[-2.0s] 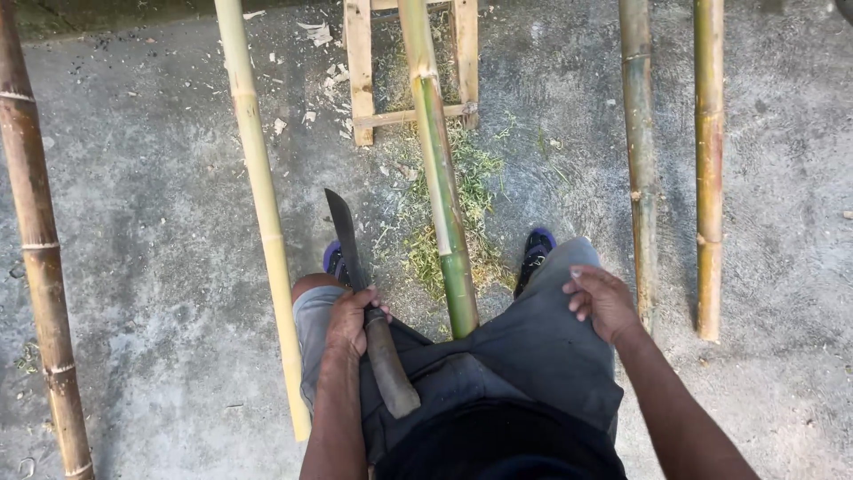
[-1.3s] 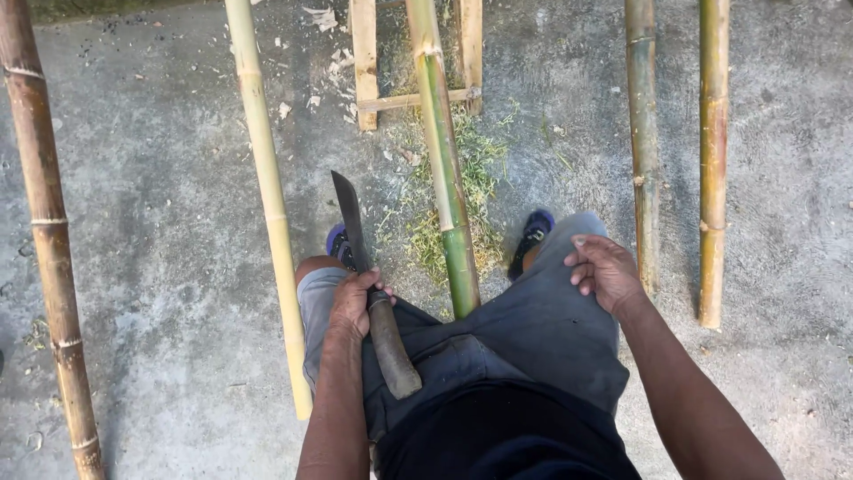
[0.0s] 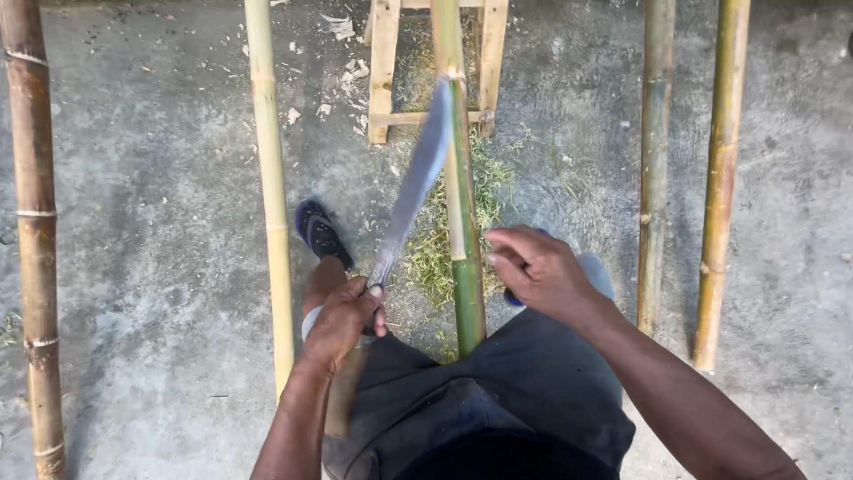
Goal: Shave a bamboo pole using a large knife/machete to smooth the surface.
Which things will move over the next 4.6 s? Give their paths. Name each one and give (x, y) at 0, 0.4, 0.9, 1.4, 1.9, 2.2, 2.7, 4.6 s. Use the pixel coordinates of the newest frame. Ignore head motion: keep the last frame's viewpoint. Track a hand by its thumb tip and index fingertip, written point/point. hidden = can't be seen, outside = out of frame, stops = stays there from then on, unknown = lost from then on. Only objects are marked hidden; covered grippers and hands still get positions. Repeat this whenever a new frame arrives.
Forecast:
machete with wooden handle: (385, 260) (386, 215) (383, 77) (383, 75) (386, 82) (393, 104) (407, 179) (381, 87)
left hand: (381, 289)/(381, 304) (381, 221)/(367, 228) (381, 75)/(359, 95) (386, 65)/(367, 72) (389, 77)/(367, 91) (393, 93)/(375, 110) (406, 170)/(383, 189) (381, 89)/(354, 105)
right hand: (491, 261)/(488, 239) (449, 191)/(441, 153) (443, 67)/(453, 63) (449, 79)/(460, 79) (445, 79)/(457, 81) (449, 100)/(462, 98) (466, 167)/(485, 177) unknown

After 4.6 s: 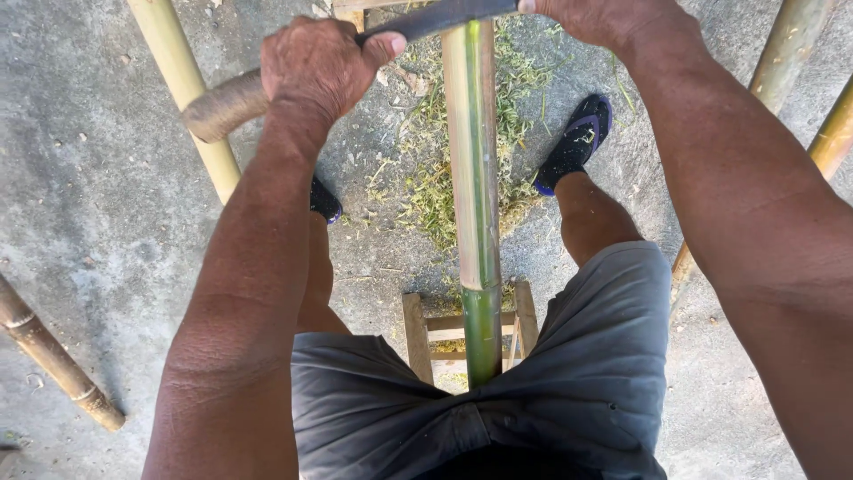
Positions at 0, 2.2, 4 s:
machete with wooden handle: (404, 28) (395, 21) (421, 43)
left hand: (405, 45)/(350, 63) (401, 29)/(362, 42) (402, 56)/(368, 77)

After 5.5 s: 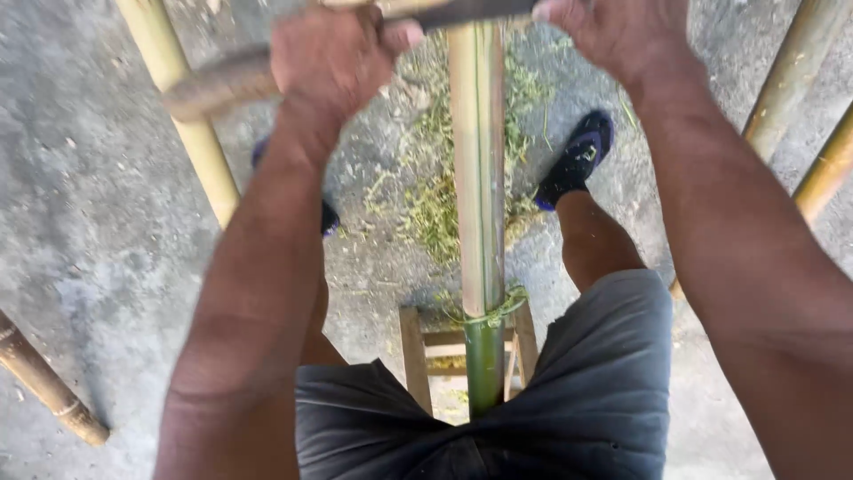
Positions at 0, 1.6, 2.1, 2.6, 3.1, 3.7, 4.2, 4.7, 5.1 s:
machete with wooden handle: (426, 17) (439, 199) (405, 22) (415, 57) (417, 211) (423, 296) (400, 39) (420, 219) (427, 288)
left hand: (420, 36)/(382, 33) (419, 216)/(387, 226) (402, 40)/(368, 45) (396, 82)/(362, 89) (402, 230)/(368, 237) (410, 304)/(378, 303) (387, 63)/(362, 66) (400, 234)/(369, 239) (405, 299)/(380, 299)

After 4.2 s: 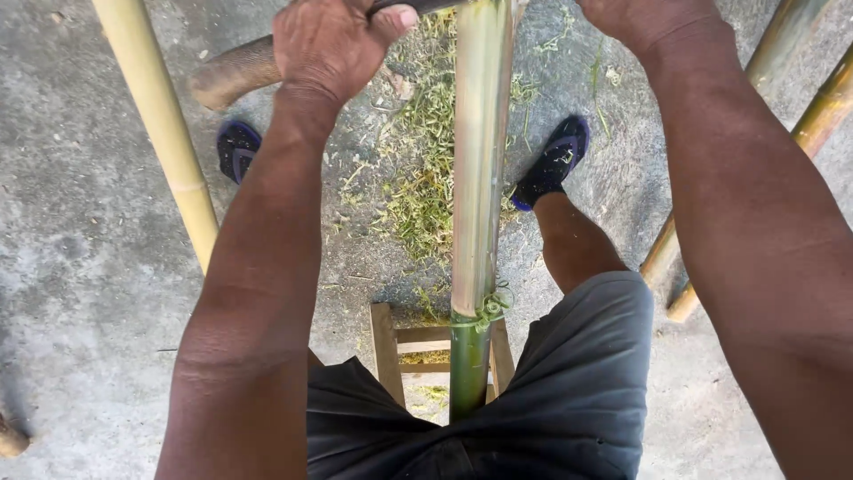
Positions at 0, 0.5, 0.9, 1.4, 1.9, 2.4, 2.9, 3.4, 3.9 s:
machete with wooden handle: (424, 4) (433, 199) (437, 272) (430, 12) (430, 279) (441, 97) (420, 283) (410, 33) (421, 259)
left hand: (412, 27)/(378, 32) (412, 214)/(373, 220) (412, 283)/(381, 284) (415, 35)/(377, 41) (406, 279)/(370, 285) (403, 129)/(373, 141) (384, 294)/(355, 295) (398, 63)/(351, 74) (401, 269)/(361, 285)
right hand: (550, 1)/outside (517, 210)/(542, 179) (507, 277)/(526, 247) unknown

